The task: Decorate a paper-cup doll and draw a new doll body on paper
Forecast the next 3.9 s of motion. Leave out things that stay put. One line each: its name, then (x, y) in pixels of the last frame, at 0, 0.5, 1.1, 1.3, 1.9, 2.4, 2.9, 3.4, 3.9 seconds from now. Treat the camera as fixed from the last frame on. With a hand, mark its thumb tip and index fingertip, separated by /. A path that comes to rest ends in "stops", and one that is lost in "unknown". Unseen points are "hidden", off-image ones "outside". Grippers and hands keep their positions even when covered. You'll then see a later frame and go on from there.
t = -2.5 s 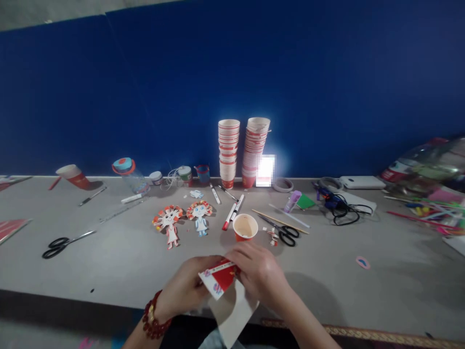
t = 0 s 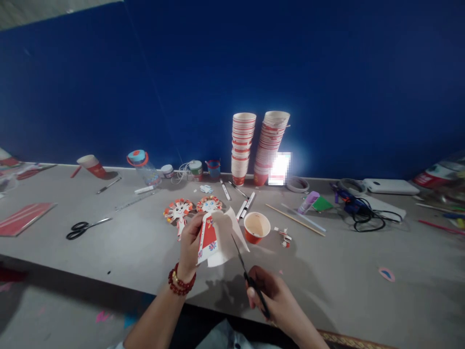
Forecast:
cut-open paper cup: (219, 238) (219, 239) (220, 240) (220, 240) (222, 246) (222, 250) (215, 239) (235, 254) (237, 270)
black-handled scissors: (250, 278) (247, 278) (245, 278) (245, 278) (243, 273) (245, 273) (260, 268) (261, 273) (261, 273)
left hand: (213, 224)/(216, 221) (209, 224)/(215, 220) (208, 224)/(216, 221) (210, 224)/(217, 222) (215, 230)/(223, 228) (216, 230)/(220, 227) (209, 222)/(208, 221) (223, 244)/(222, 239) (234, 249)/(238, 241)
right hand: (242, 284)/(252, 292) (240, 286)/(249, 293) (237, 285)/(252, 296) (237, 285)/(251, 297) (235, 281)/(244, 290) (239, 279)/(252, 291) (273, 280)/(266, 268) (246, 263)/(239, 261) (242, 258)/(243, 270)

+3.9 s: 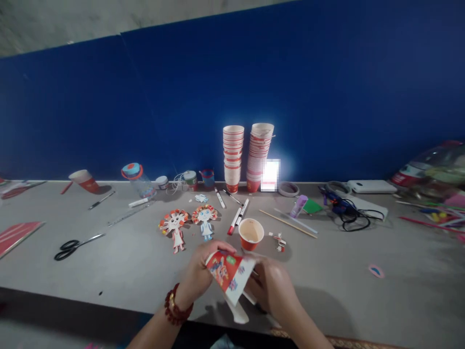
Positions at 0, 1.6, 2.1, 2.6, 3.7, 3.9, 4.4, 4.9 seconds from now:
cut-open paper cup: (231, 276) (198, 265) (162, 200) (165, 190) (166, 197) stops
white paper piece: hidden (239, 267) (281, 264) (284, 265) (241, 269) (236, 265) (225, 278) (240, 270)
left hand: (229, 257)/(232, 248) (199, 248)/(201, 257) (167, 202)/(167, 199) (167, 194)/(165, 191) (208, 199)/(208, 195) (227, 247)/(226, 247) (198, 191)/(197, 187) (200, 200)/(202, 201)
right hand: (238, 266)/(239, 278) (250, 253)/(259, 278) (284, 262)/(282, 260) (286, 263)/(285, 263) (244, 273)/(240, 273) (240, 269)/(236, 268) (239, 277)/(234, 279) (251, 271)/(247, 269)

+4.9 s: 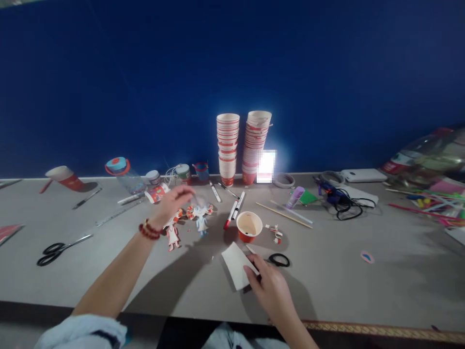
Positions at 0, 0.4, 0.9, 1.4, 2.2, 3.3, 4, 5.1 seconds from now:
blue and white doll body cutout: (197, 202) (226, 280) (233, 276) (231, 277) (234, 277) (232, 276) (233, 273) (232, 268)
left hand: (195, 196)/(198, 196) (223, 259)/(227, 241) (227, 259)/(220, 240) (231, 264)/(233, 262) (231, 260)/(233, 262) (233, 260)/(232, 260) (229, 256)/(231, 258) (228, 254)/(229, 255)
right hand: (250, 265)/(245, 263) (244, 274)/(240, 271) (239, 281)/(237, 275) (237, 279)/(236, 288) (238, 276)/(238, 293) (240, 271)/(237, 290) (233, 277)/(234, 288) (232, 279)/(235, 291)

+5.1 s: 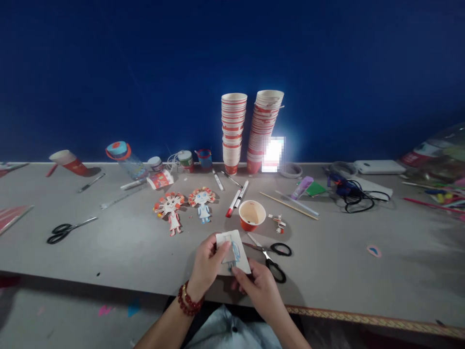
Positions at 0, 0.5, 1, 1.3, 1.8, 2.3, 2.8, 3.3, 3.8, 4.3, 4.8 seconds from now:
white paper piece: (233, 251) (232, 248) (234, 249) (235, 252) (234, 257) (231, 258) (227, 256) (231, 253) (245, 256) (249, 253) (252, 248)
black-handled scissors: (270, 254) (270, 254) (270, 254) (270, 254) (270, 254) (270, 254) (270, 254) (270, 254) (315, 248) (310, 249) (310, 249)
blue and white doll body cutout: (232, 255) (232, 252) (232, 253) (234, 255) (229, 257) (206, 244) (210, 245) stops
red paper cup: (251, 215) (251, 215) (251, 215) (251, 215) (251, 215) (251, 215) (251, 215) (251, 215) (251, 215) (260, 203) (266, 193)
left hand: (229, 241)/(230, 242) (227, 238)/(227, 242) (228, 239)/(227, 243) (229, 240)/(228, 246) (229, 245)/(226, 228) (205, 234)/(209, 228) (209, 245)/(206, 230) (223, 282)/(233, 261) (242, 300)/(246, 266) (253, 310)/(260, 262) (254, 304)/(261, 256)
right hand: (232, 266)/(234, 276) (231, 266)/(235, 279) (226, 268)/(227, 292) (225, 272)/(231, 302) (248, 262)/(242, 254) (247, 264)/(239, 253) (233, 267)/(226, 254) (241, 263)/(233, 253) (276, 251)/(274, 232) (256, 214)/(263, 203) (263, 237)/(255, 228)

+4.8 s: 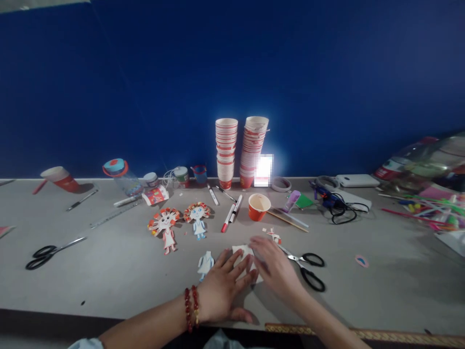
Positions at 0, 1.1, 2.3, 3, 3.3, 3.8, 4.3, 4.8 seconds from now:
thin black-tipped pen: (226, 194) (221, 192) hidden (264, 281) (270, 272) (261, 248) stops
left hand: (252, 326)/(257, 271) (232, 285)/(234, 252) (208, 269)/(205, 273) (245, 327)/(244, 280) (255, 348)/(249, 277) outside/(252, 277) (255, 342)/(250, 271) (257, 340)/(252, 270)
right hand: (258, 252)/(250, 242) (229, 199)/(226, 198) unknown

